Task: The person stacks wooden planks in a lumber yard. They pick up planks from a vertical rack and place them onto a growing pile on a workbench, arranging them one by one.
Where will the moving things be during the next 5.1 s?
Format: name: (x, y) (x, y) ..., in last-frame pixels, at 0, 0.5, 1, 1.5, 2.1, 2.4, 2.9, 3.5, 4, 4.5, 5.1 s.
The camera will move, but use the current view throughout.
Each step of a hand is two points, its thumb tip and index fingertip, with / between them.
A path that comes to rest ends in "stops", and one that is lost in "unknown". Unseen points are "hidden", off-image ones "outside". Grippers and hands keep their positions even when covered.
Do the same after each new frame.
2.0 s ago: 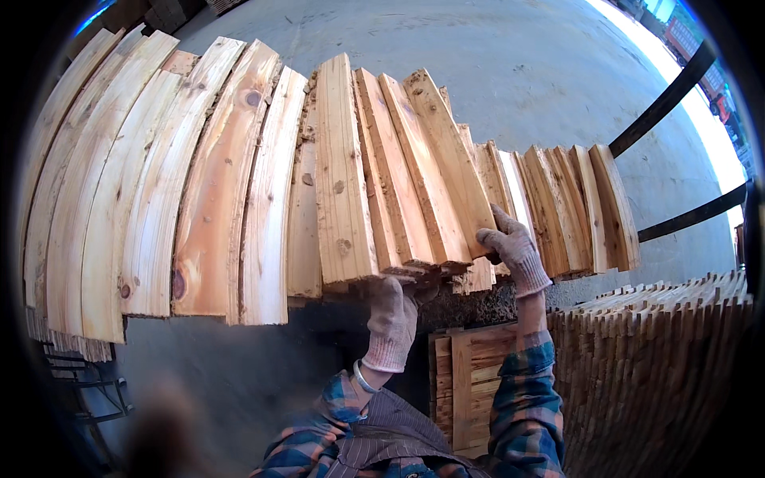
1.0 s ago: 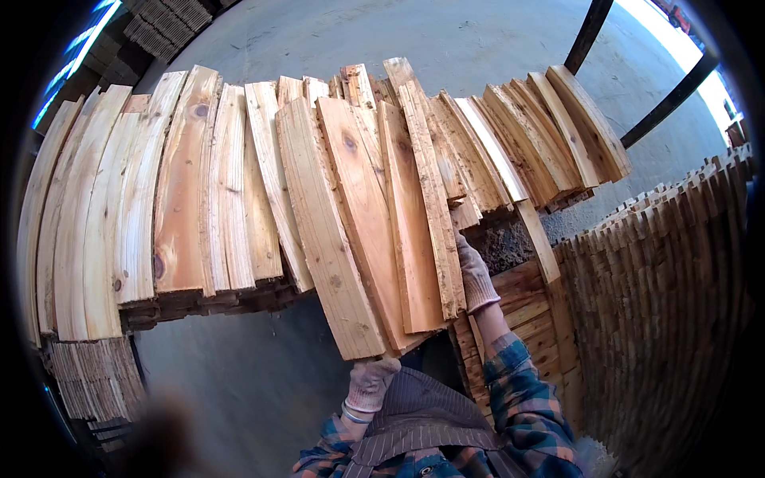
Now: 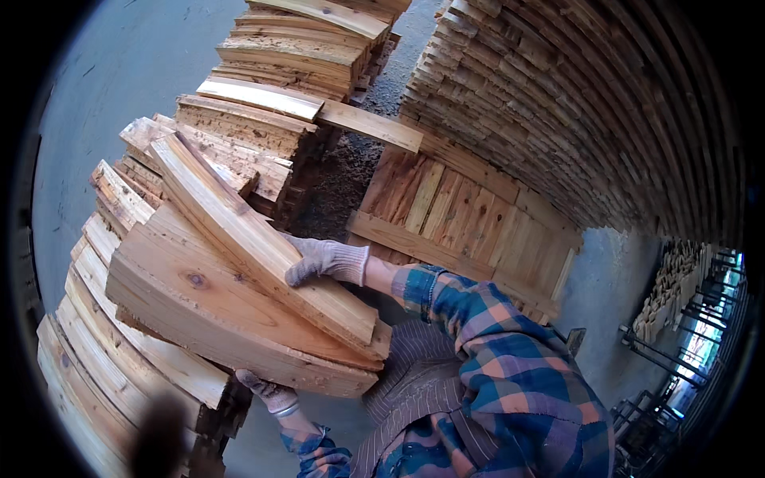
bundle of wooden planks: (245, 275) (403, 219) hidden hidden hidden hidden hidden hidden hidden hidden hidden
pale wooden plank: hidden hidden (456, 213) (438, 187) (425, 197) stops
wide plank with a dark knot: hidden hidden (469, 232) (469, 232) (469, 232) (469, 232) (469, 232) (469, 232) (467, 223) (461, 215) (382, 184)
tan wooden plank: hidden hidden (496, 228) (496, 228) (481, 219) (479, 223) (400, 198) (402, 197) (395, 192) stops
narrow wooden plank: hidden hidden (519, 260) (514, 251) (517, 247) (536, 263) (540, 256) stops
reddish wooden plank: hidden hidden (551, 254) (551, 254) (551, 254) (551, 254) (527, 248) (506, 243) (511, 240) (515, 248) (516, 251)
left hand: (245, 379)/(250, 356) (366, 295)/(367, 275) (433, 227)/(416, 205) (426, 236)/(416, 203) (445, 242)/(437, 216) (455, 243)/(447, 233) (383, 208)/(372, 191) (398, 210)/(384, 189) (444, 225)/(435, 217) (460, 243)/(446, 212) (370, 193)/(355, 170)
right hand: (297, 287)/(276, 243) (449, 287)/(446, 257) (536, 274)/(535, 273) (521, 262)/(527, 255) (504, 251)/(530, 244) (522, 278)/(542, 266) (499, 264)/(525, 251) (492, 252)/(516, 238) (461, 242)/(485, 222) (504, 266)/(523, 250) (504, 263)/(523, 250)

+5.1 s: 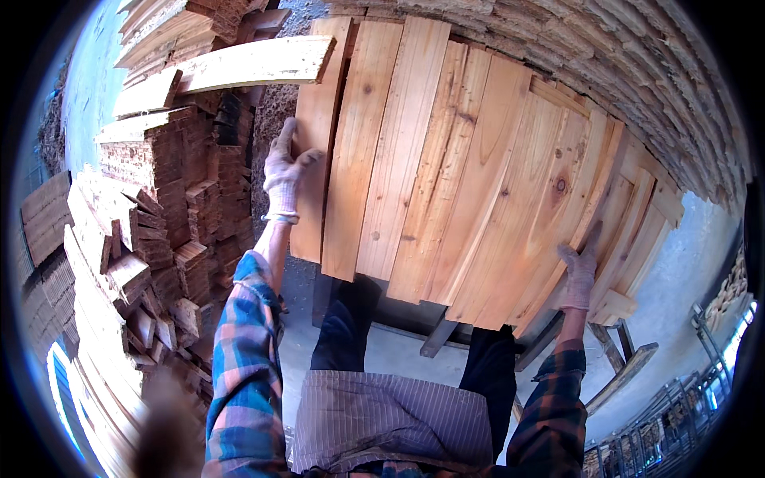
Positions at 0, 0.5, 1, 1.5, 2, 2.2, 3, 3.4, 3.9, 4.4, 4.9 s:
wide plank with a dark knot: (317, 137) (319, 132) (306, 110) (320, 127) (312, 136) stops
narrow wooden plank: (624, 233) (624, 233) (624, 233) (614, 236) (611, 218) (610, 224) (606, 243) (605, 251) (608, 231) (602, 237) hidden
pale plank with bark marks: (245, 65) (245, 65) (245, 65) (245, 65) (219, 78) (251, 97) (295, 167) (397, 333) (425, 293) (413, 284) (406, 239)
left hand: (317, 151)/(288, 123) (300, 135)/(301, 137) (290, 126)/(289, 125) (305, 136)/(304, 135) (247, 71)/(254, 69) (312, 157)/(314, 146) (290, 234)/(315, 215) (368, 310)/(379, 305) (398, 281)/(383, 270) (393, 271)/(390, 260) (373, 299)/(375, 275)
right hand: (563, 246)/(598, 225) (560, 244)/(596, 222) (581, 238)/(608, 223) (608, 250)/(624, 245) (554, 181)/(562, 148) (379, 147)/(395, 85) (382, 288)/(395, 195) (482, 351)/(490, 310) (602, 246)/(618, 225) (530, 290)/(541, 252) (443, 291)/(437, 242)

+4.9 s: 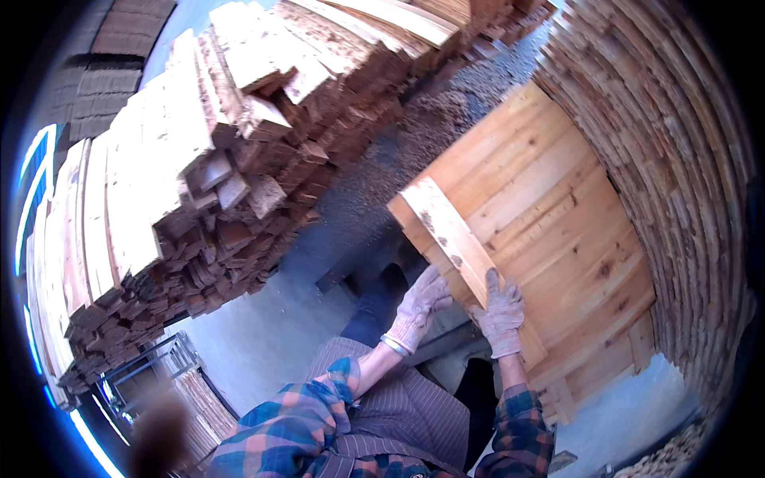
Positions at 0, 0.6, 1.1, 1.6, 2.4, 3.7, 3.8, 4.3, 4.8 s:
bundle of rough planks: hidden (243, 51) (262, 47) (283, 76) (600, 384) (603, 369) stops
knotty wooden plank: hidden hidden hidden hidden hidden (601, 386) (600, 399) (605, 387) (493, 420)
left hand: (437, 287)/(441, 272) (276, 133)/(271, 138) (327, 128)/(327, 131) (299, 175)/(311, 164) (582, 378)/(578, 370) unknown
right hand: (471, 314)/(491, 277) (322, 91)/(359, 40) (344, 77)/(375, 43) (328, 116)/(365, 92) (585, 404)/(585, 393) (590, 388)/(605, 390) (592, 397)/(605, 395) (590, 380)/(611, 373) (488, 414)/(495, 414)

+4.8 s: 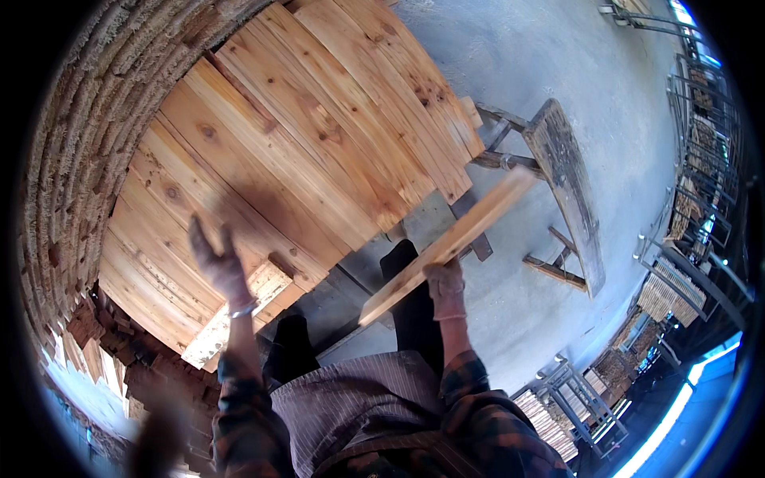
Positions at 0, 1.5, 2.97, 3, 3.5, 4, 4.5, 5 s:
knotty wooden plank: (446, 247) (372, 199) hidden hidden hidden hidden hidden hidden
bundle of wooden planks: hidden hidden outside outside outside outside (227, 467) (225, 467)
left hand: (224, 225)/(196, 215) (213, 290)/(194, 291) outside outside/(243, 475) (211, 477)/(212, 474) outside (267, 474)/(266, 465) (255, 475)/(253, 465)
right hand: (427, 264)/(442, 238) (386, 184)/(360, 175) (205, 469)/(191, 457) (204, 469)/(192, 458) (207, 476)/(204, 468) (203, 472)/(191, 456) outside/(224, 457) (225, 477)/(204, 458)

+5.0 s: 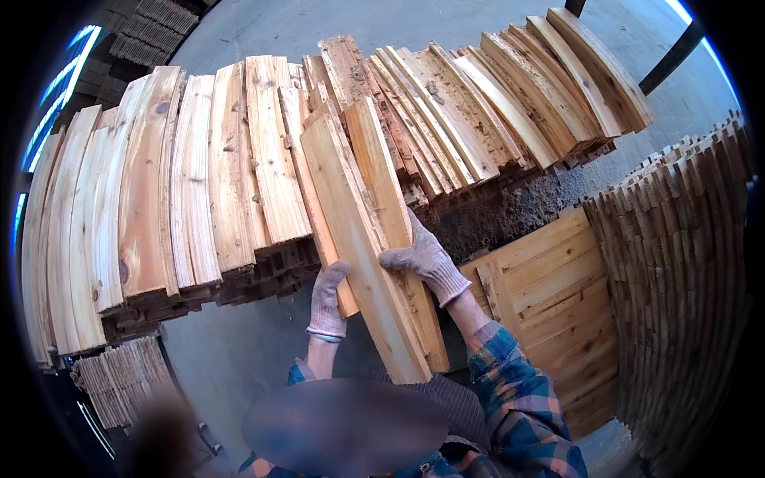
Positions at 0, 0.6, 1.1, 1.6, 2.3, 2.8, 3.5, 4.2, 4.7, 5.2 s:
bundle of wooden planks: (365, 233) (461, 318) (564, 248) (578, 265) (497, 294) (490, 293) (515, 304) (500, 306) stops
long pale plank: hidden hidden hidden hidden hidden (590, 278) (606, 302) (599, 309) (605, 319) (606, 299)
golden wooden plank: hidden hidden hidden hidden hidden hidden (581, 377) (605, 388) (607, 381) (605, 376)
left hand: (335, 274)/(338, 263) (453, 369)/(445, 335) (545, 337)/(549, 325) (548, 336)/(552, 327) (506, 327)/(495, 291) (492, 312)/(485, 307) (514, 387)/(521, 362) (579, 313)/(603, 299) (583, 323)/(604, 306) (474, 313)/(464, 307)
right hand: (381, 257)/(395, 211) (506, 424)/(513, 363) (575, 392)/(606, 360) (571, 372)/(608, 352) (514, 318)/(538, 310) (575, 288)/(585, 264) (544, 385)/(571, 365) (595, 385)/(602, 371) (597, 392)/(605, 376) (517, 314)/(522, 301)

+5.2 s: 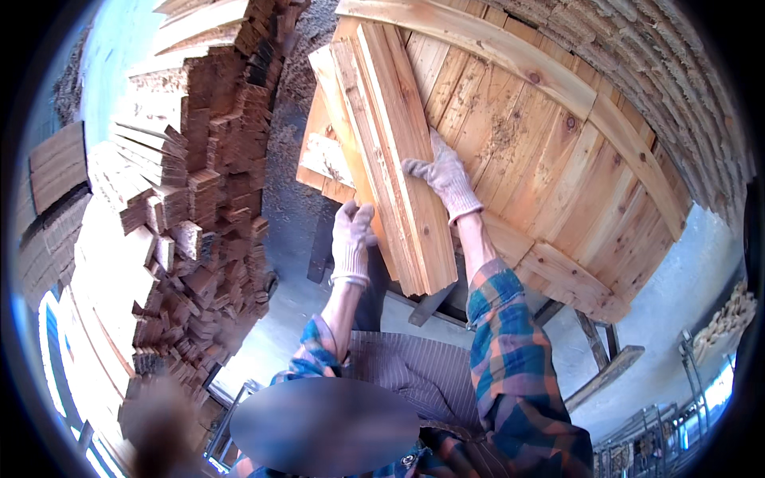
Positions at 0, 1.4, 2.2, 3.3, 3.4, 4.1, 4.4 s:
bundle of wooden planks: (388, 161) (467, 136) (398, 97) (410, 99) (412, 93) (290, 102) (290, 102)
orange wooden plank: (344, 137) (382, 88) (344, 76) (339, 65) (337, 64) (243, 102) (243, 102)
bark-covered plank: hidden hidden hidden hidden hidden (103, 205) (97, 189)
left hand: (364, 205)/(357, 203) (365, 124)/(359, 102) (327, 107)/(324, 93) (323, 106)/(326, 104) (323, 103)/(326, 98) (126, 228)/(134, 234) (141, 207)/(134, 215)
right hand: (418, 161)/(419, 138) (482, 172)/(486, 160) (391, 133)/(446, 89) (454, 141)/(489, 122) (458, 140)/(491, 119) (188, 181)/(191, 131) (136, 204)/(144, 154)

